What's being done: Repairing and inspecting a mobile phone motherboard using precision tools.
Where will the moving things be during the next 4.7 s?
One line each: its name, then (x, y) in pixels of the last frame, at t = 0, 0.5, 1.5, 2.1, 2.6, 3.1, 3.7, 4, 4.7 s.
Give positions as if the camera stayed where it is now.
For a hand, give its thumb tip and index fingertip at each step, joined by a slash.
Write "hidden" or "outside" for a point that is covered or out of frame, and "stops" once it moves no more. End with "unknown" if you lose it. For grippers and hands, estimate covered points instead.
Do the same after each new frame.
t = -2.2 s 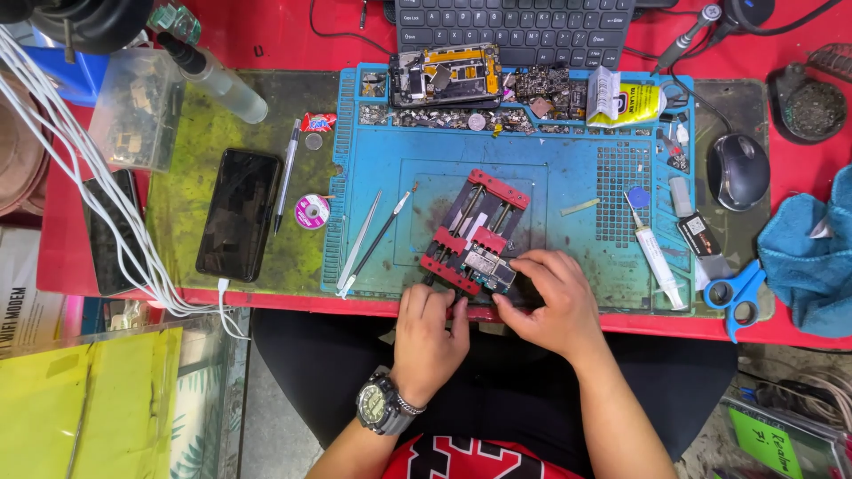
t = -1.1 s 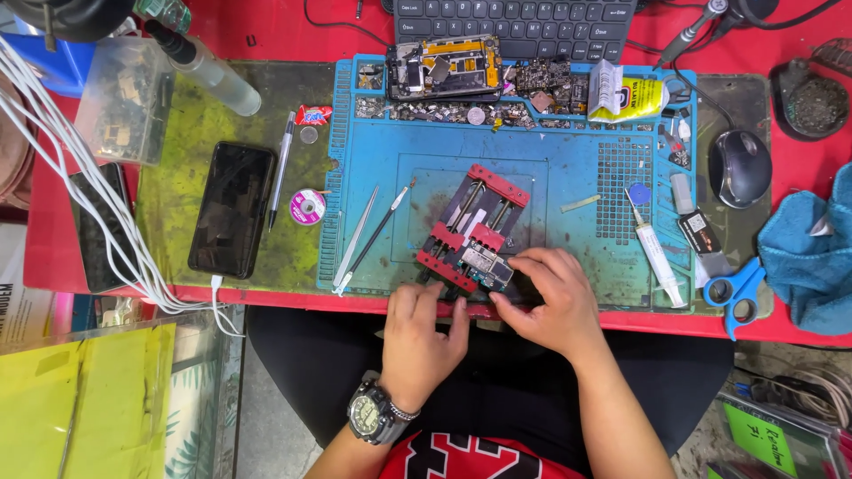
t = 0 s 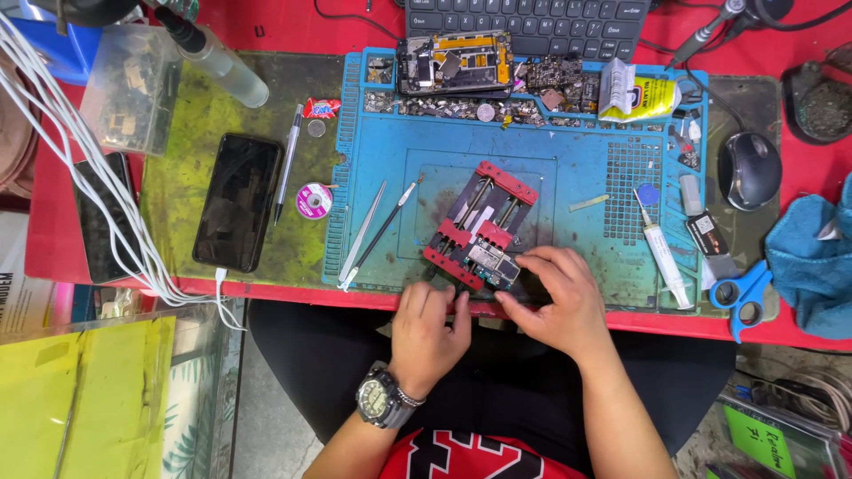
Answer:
red and black PCB clamp with phone motherboard: (481, 225) (467, 224) (466, 223) (464, 225) (462, 227) (463, 225) (456, 226) stops
white flux syringe with needle: (666, 262) (666, 262) (666, 262) (666, 262) (666, 261) (676, 286) (575, 328) (554, 335) (534, 330)
left hand: (462, 296)/(452, 296) (436, 286)/(426, 273) (435, 291)/(420, 295) (433, 291)/(420, 293) (432, 294)/(410, 273) (460, 298)/(411, 244) (445, 289)/(413, 246) stops
right hand: (500, 290)/(516, 261) (500, 295)/(516, 264) (510, 289)/(497, 276) (513, 291)/(495, 275) (666, 282)/(685, 254) (677, 305)/(701, 287) (568, 348)/(599, 360) (555, 357)/(576, 366) (532, 336)/(566, 369)

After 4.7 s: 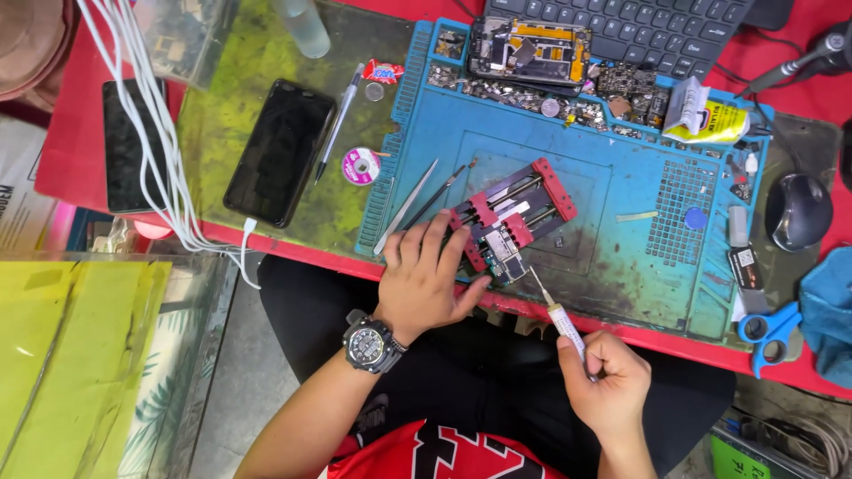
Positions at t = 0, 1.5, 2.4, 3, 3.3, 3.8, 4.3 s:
right hand: (566, 339)/(598, 377) (560, 332)/(592, 369) (562, 341)/(575, 333) stops

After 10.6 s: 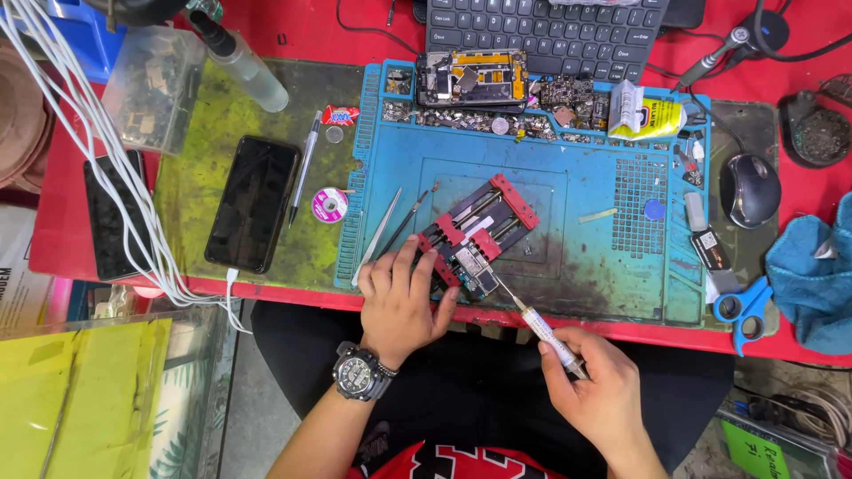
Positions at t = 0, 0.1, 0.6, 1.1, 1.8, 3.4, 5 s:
red and black PCB clamp with phone motherboard: (478, 230) (477, 230) (477, 229) (478, 229) (478, 229) (479, 230) (451, 223)
white flux syringe with needle: (547, 338) (548, 339) (549, 339) (546, 336) (552, 337) (576, 330) hidden
left hand: (455, 287)/(431, 251) (456, 287)/(431, 251) (456, 287)/(431, 249) (456, 287)/(431, 251) (455, 286)/(431, 250) (456, 287)/(431, 252) (366, 252)/(359, 245)
right hand: (547, 347)/(553, 334) (547, 348)/(557, 334) (550, 349)/(558, 335) (550, 344)/(556, 332) (550, 345)/(560, 333) (574, 339)/(584, 329) unknown

